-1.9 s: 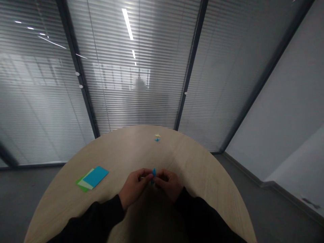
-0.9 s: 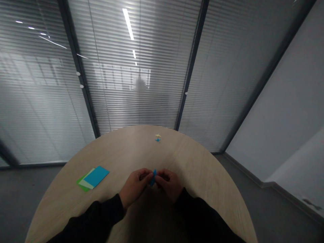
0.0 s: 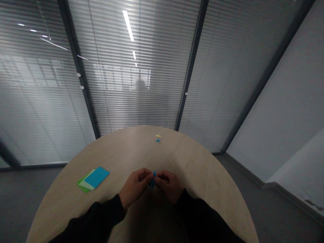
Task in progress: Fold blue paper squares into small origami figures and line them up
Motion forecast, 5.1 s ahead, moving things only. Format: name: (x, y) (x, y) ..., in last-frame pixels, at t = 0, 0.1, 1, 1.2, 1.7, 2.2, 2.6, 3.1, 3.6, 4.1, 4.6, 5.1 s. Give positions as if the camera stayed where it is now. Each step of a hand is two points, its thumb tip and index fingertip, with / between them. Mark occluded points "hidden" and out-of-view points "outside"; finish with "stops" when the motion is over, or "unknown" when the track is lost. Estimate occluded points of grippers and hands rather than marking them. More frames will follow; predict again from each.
right hand: (154, 178)/(155, 180) (154, 179)/(155, 182) (153, 179)/(154, 179) (153, 178)/(154, 178) (155, 178)/(156, 179) (156, 177)/(156, 178) (158, 176)/(156, 176) (157, 178)/(157, 173) (156, 177)/(158, 170) (155, 179)/(157, 174) stops

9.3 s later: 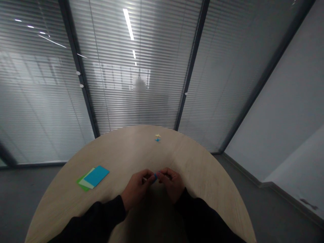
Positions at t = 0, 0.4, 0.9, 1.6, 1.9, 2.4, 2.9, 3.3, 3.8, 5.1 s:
right hand: (157, 173)/(158, 177) (156, 173)/(157, 177) (157, 172)/(158, 176) (154, 187)/(152, 177) (153, 188)/(153, 175) (154, 183)/(153, 180) (152, 188)/(153, 178) (154, 184)/(151, 184) (156, 183)/(155, 181) (155, 177)/(156, 178)

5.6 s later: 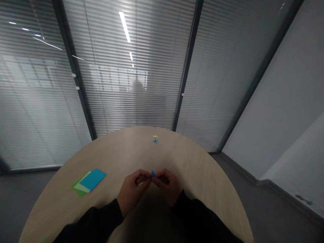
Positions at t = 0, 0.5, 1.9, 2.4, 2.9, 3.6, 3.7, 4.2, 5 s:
right hand: (152, 178)/(155, 178) (152, 177)/(154, 176) (150, 183)/(153, 184) (149, 184)/(152, 186) (152, 180)/(153, 181) (152, 178)/(151, 179) (153, 178)/(151, 179) (153, 178)/(152, 175) (151, 180)/(153, 177)

